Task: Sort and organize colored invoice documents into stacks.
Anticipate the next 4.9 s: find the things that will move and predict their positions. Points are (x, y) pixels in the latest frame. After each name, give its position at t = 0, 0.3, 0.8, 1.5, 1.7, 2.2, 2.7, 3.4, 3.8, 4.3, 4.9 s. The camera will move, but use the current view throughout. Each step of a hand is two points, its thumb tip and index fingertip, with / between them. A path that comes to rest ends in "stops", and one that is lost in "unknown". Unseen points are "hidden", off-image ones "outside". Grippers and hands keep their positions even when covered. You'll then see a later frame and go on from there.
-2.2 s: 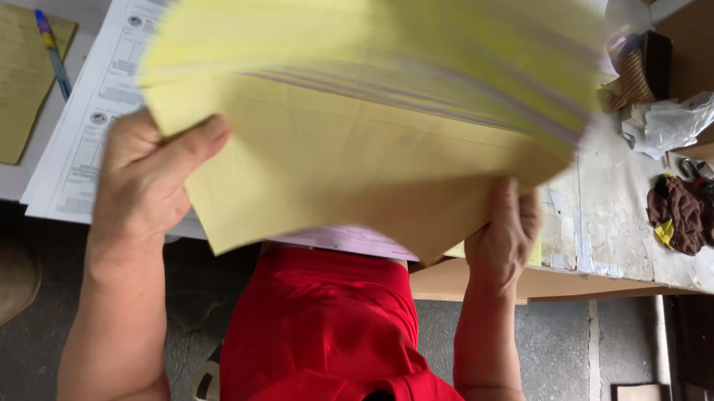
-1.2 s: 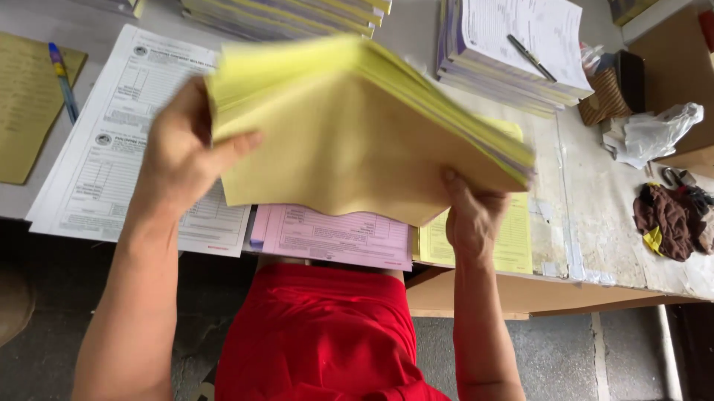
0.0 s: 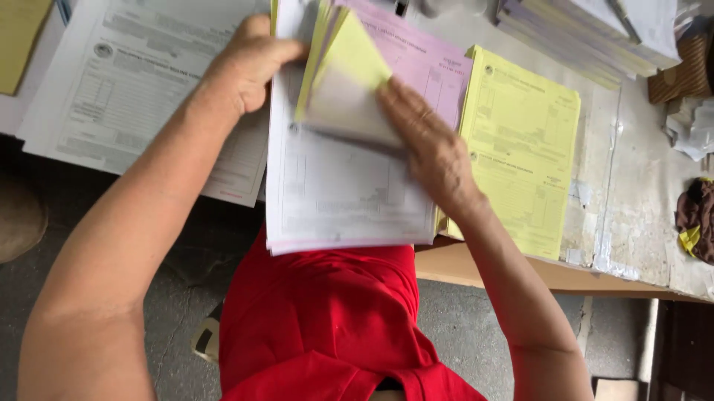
thick stack of collated multicolored invoices: (348, 139) (369, 179) (370, 167) (408, 118) (479, 85) (447, 71) (386, 65) (325, 120) (319, 135) (371, 77) (383, 84)
left hand: (309, 48)/(312, 35) (346, 92)/(366, 53) (349, 71)/(373, 55) (340, 61)/(347, 69) (348, 59)/(348, 54) (372, 31)/(367, 11) outside/(240, 7) (255, 90)/(261, 53) (267, 89)/(269, 59) (260, 70)/(231, 16) (269, 94)/outside
right hand: (413, 123)/(410, 69) (407, 131)/(418, 79) (417, 123)/(424, 68) (513, 91)/(502, 63) (619, 114)/(634, 69) (522, 122)/(552, 96) (477, 113)/(497, 84) (406, 128)/(412, 112) (412, 135)/(406, 109) (493, 143)/(521, 119) (504, 142)/(543, 113)

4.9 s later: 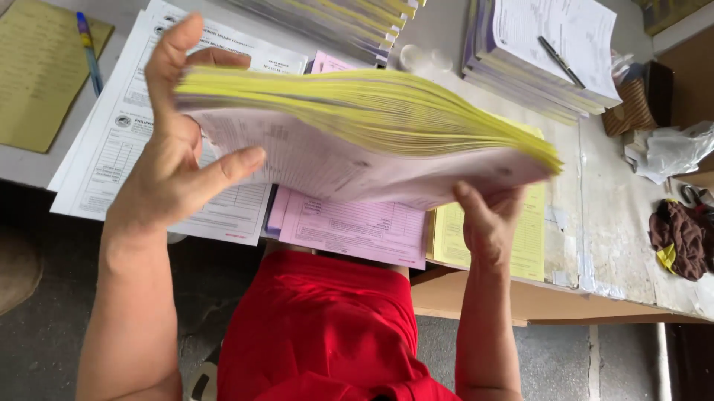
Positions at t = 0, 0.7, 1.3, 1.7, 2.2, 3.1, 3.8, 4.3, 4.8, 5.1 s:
thick stack of collated multicolored invoices: (363, 136) (363, 134) (325, 188) (333, 191) (384, 119) (356, 110) (364, 110) (368, 166) (336, 184) (351, 189)
left hand: (267, 150)/(202, 31) (282, 96)/(278, 88) (293, 126)/(313, 103) (313, 157)/(315, 103) (232, 99)/(237, 133) (235, 137)/(158, 27) (264, 106)/(206, 43) (322, 145)/(355, 137) (295, 123)/(307, 104) (296, 145)/(277, 76)
right hand: (474, 179)/(505, 153) (451, 149)/(452, 140) (399, 206)/(410, 142) (413, 187)/(424, 143) (524, 156)/(511, 137) (492, 177)/(555, 117) (467, 158)/(483, 137) (434, 153)/(427, 145) (411, 194)/(422, 135) (443, 174)/(439, 148)

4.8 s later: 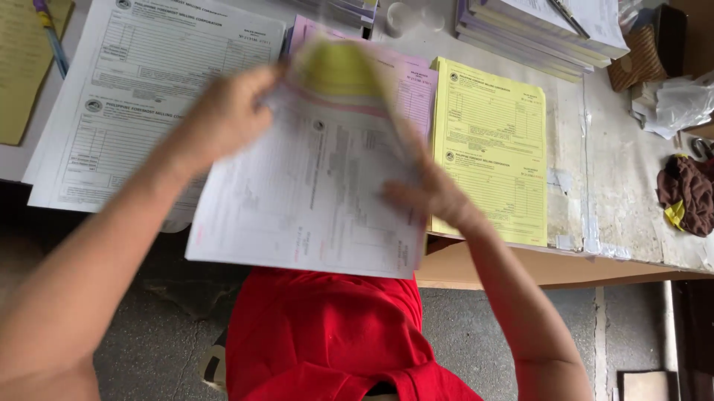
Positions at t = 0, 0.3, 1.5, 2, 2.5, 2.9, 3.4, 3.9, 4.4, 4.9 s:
thick stack of collated multicolored invoices: (318, 173) (333, 177) (326, 111) (338, 110) (333, 114) (319, 121) (337, 146) (346, 149) (348, 159) (359, 172)
left hand: (267, 111)/(279, 89) (268, 134)/(240, 61) (214, 139)/(153, 46) (234, 119)/(212, 85) (260, 175)/(268, 152) (281, 193)/(297, 176) (227, 198)/(275, 186) (290, 200)/(273, 156) (290, 142)/(282, 114) (309, 144)/(296, 111)
right hand: (397, 176)/(404, 113) (429, 153)/(424, 126) (490, 163)/(507, 108) (447, 150)/(470, 121) (433, 38)/(445, 9) (480, 101)/(467, 87) (401, 195)/(421, 146) (412, 155)/(410, 132) (401, 126)/(410, 102) (396, 138)/(398, 112)

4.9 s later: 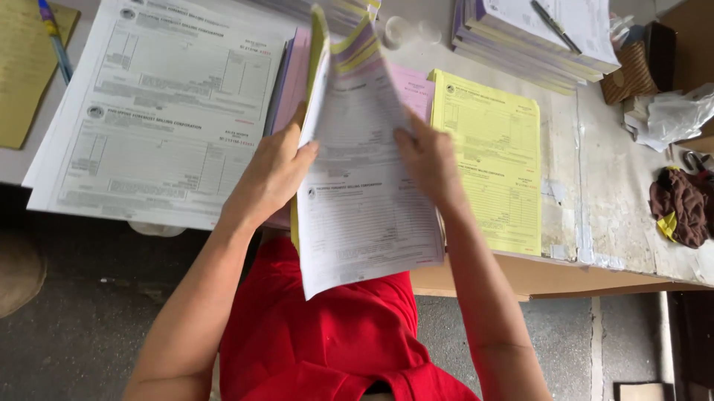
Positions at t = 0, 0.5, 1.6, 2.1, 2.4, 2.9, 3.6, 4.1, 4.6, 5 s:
thick stack of collated multicolored invoices: (363, 173) (428, 130) (354, 152) (344, 179) (358, 177) (381, 150) (412, 81) (368, 109) (315, 128) (349, 86)
left hand: (314, 144)/(301, 111) (313, 113)/(297, 44) (318, 109)/(327, 66) (301, 126)/(312, 92) (320, 135)/(340, 96) (327, 108)/(332, 103) (321, 84)/(313, 40) (162, 86)/(245, 78) (236, 123)/(231, 96) (202, 115)/(187, 82)
right hand: (399, 139)/(402, 113) (486, 160)/(517, 129) (403, 128)/(410, 104) (396, 161)/(399, 106) (419, 146)/(420, 106) (457, 132)/(452, 111) (515, 130)/(525, 114) (449, 134)/(444, 116) (444, 136)/(411, 139) (444, 149)/(479, 109)

